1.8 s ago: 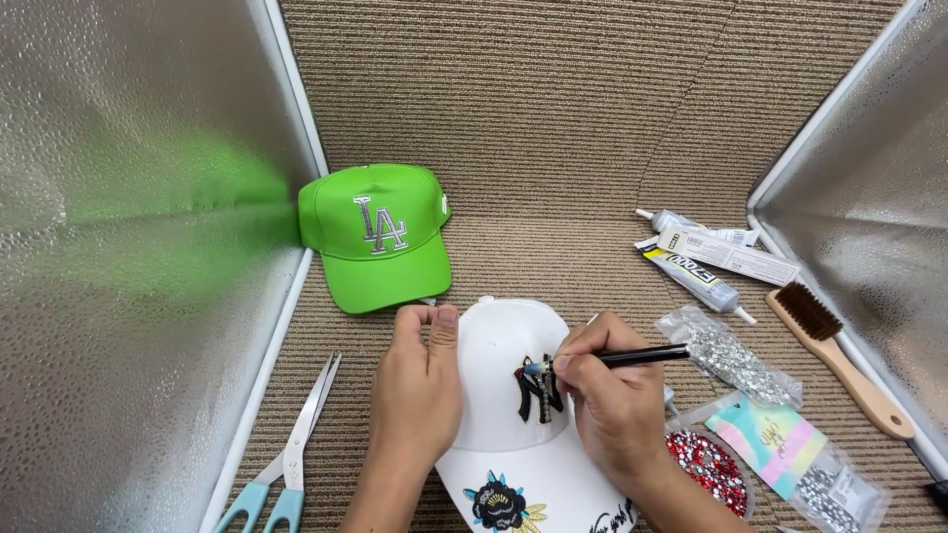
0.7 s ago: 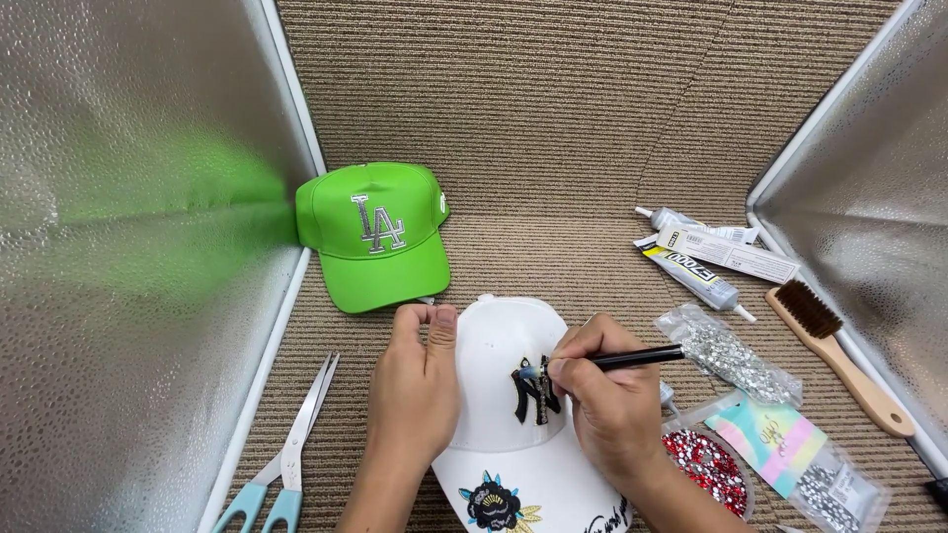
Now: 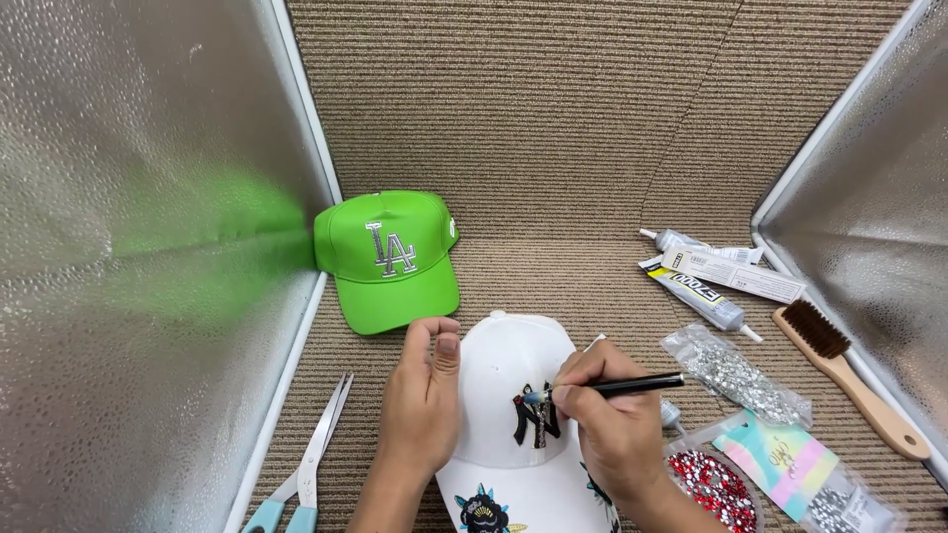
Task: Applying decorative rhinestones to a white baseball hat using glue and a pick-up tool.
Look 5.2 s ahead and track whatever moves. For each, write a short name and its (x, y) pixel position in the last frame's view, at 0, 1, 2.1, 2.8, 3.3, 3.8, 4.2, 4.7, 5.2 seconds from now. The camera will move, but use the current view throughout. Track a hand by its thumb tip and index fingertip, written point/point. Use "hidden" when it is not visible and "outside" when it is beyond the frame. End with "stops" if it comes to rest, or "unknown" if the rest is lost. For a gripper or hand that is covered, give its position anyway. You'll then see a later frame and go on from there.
black rhinestone pick-up pen with blue tip: (606, 388) (878, 371) (838, 491) (808, 464) (821, 460) (823, 462) (819, 464) (808, 470) (813, 473)
left hand: (446, 333)/(461, 334) (443, 339)/(461, 335) (457, 381)/(436, 321) (621, 510)/(642, 488) (690, 508)/(702, 475) (705, 500)/(718, 467) (676, 510)/(706, 439) (682, 509)/(708, 438) (689, 506)/(713, 438)
right hand: (562, 396)/(569, 393) (808, 377)/(802, 363) (794, 497)/(784, 493) (771, 480)/(771, 484) (787, 470)/(786, 477) (788, 472)/(785, 474) (781, 479)/(780, 476) (769, 489)/(768, 483) (772, 489)/(771, 484)

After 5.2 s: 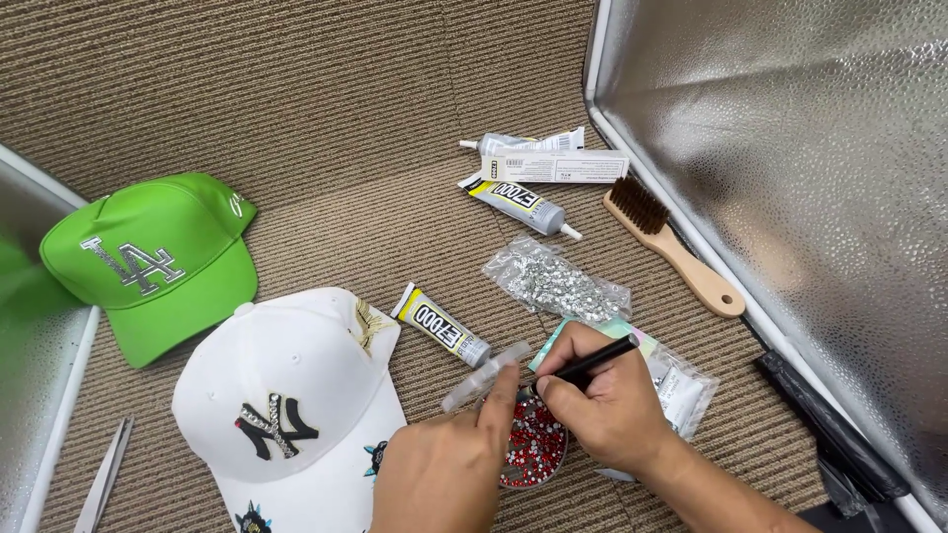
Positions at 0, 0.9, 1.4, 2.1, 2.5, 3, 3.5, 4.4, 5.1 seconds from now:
black rhinestone pick-up pen with blue tip: (584, 364) (549, 402) (555, 390) (531, 371) (354, 352) (342, 357) (345, 367) (343, 371) (336, 376)
left hand: (483, 428)/(497, 355) (475, 449)/(482, 373) (473, 447)/(478, 374) (59, 373)/(52, 327) (107, 350)/(106, 315) (116, 343)/(120, 319) (115, 344)/(125, 321) stops
right hand: (549, 391)/(546, 387) (528, 425)/(519, 426) (531, 413)/(523, 414) (528, 371)/(508, 372) (344, 355)/(343, 359) (323, 369)/(325, 357) (320, 380)/(324, 365) (315, 383)/(322, 371) (304, 388)/(310, 376)

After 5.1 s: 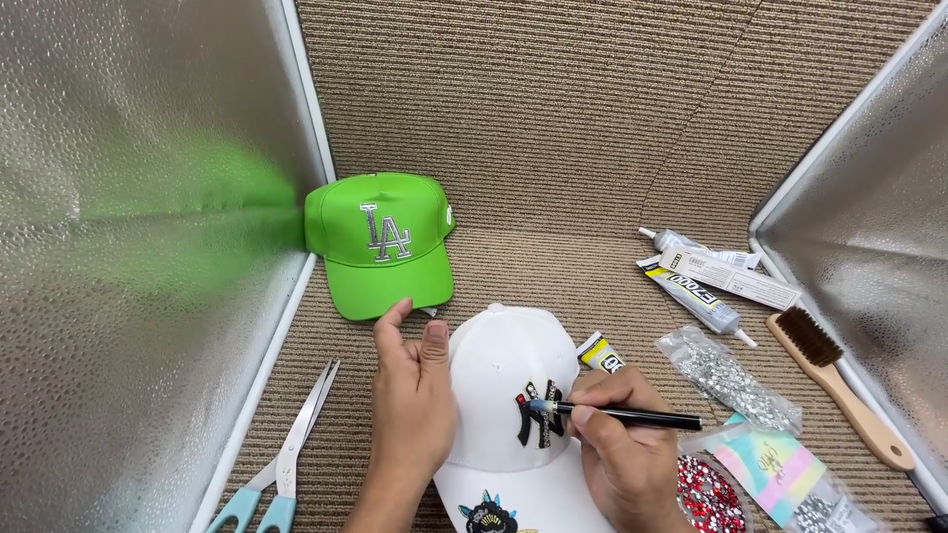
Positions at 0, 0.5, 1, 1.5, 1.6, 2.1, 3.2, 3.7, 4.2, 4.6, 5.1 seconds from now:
black rhinestone pick-up pen with blue tip: (615, 415) (617, 416) (610, 419) (608, 417) (607, 416) (604, 418) (605, 421) (605, 421) (615, 415) (865, 411) outside
left hand: (434, 324)/(405, 305) (433, 324)/(403, 302) (427, 328)/(408, 291) (426, 331)/(408, 290) (426, 331)/(407, 290) (427, 332)/(407, 291) (426, 333)/(405, 289) (426, 333)/(405, 290) (427, 335)/(407, 289) (418, 337)/(414, 296) (457, 367)/(434, 312)
right hand: (577, 415)/(586, 407) (584, 417)/(591, 406) (575, 424)/(579, 409) (575, 421)/(578, 406) (572, 422)/(575, 405) (569, 422)/(572, 407) (569, 426)/(574, 412) (568, 428)/(574, 415) (585, 421)/(590, 406) (829, 414)/(830, 393) (922, 441)/(911, 461)

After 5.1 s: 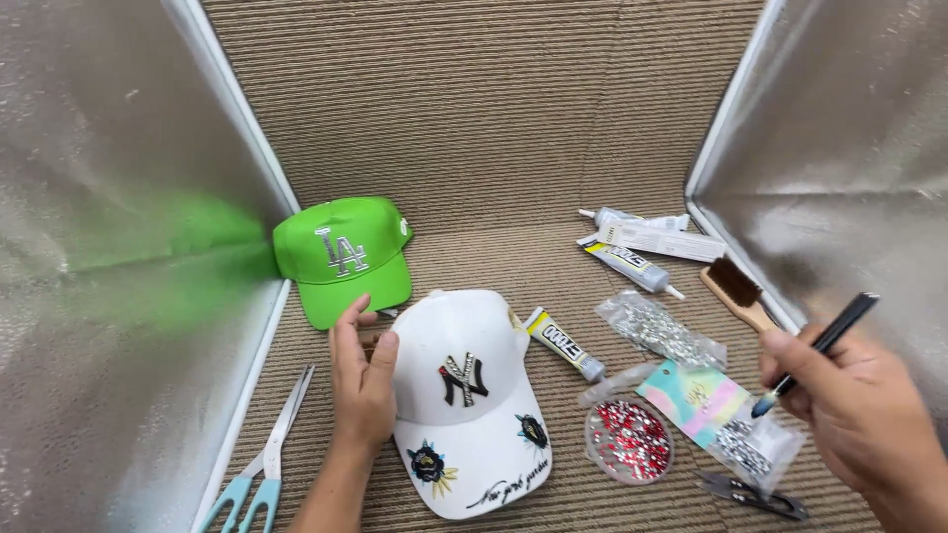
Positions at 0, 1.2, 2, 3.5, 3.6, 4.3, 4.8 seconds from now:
black rhinestone pick-up pen with blue tip: (815, 352) (780, 394) (799, 396) (794, 413) (775, 408) (781, 415) hidden
left hand: (391, 339)/(372, 298) (474, 394)/(466, 368) (655, 445)/(673, 410) (615, 444)/(654, 384) (620, 441)/(659, 382) (626, 431)/(653, 374) (566, 366)/(603, 313)
right hand: (784, 341)/(780, 360) (744, 409)/(770, 403) (743, 435)/(750, 423) (770, 432)/(775, 413) (767, 433)/(772, 412) (778, 435)/(780, 424) (702, 354)/(693, 344)

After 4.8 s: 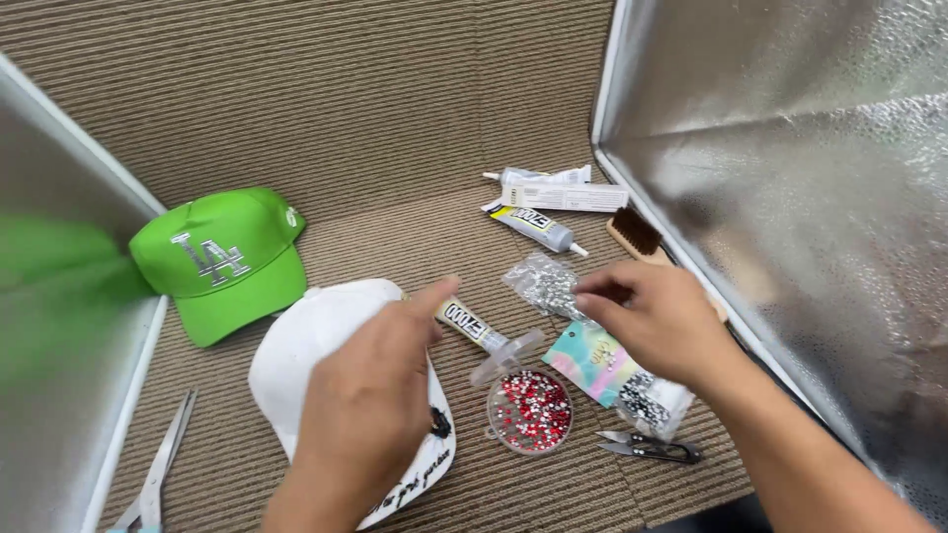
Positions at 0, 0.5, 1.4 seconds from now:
uncapped E7000 glue tube: (460, 312) (453, 302) (421, 265)
left hand: (418, 352)/(448, 288) (193, 373)/(147, 327) (213, 316)/(214, 294)
right hand: (584, 308)/(577, 298) (459, 322)/(471, 304) (413, 282)/(390, 262)

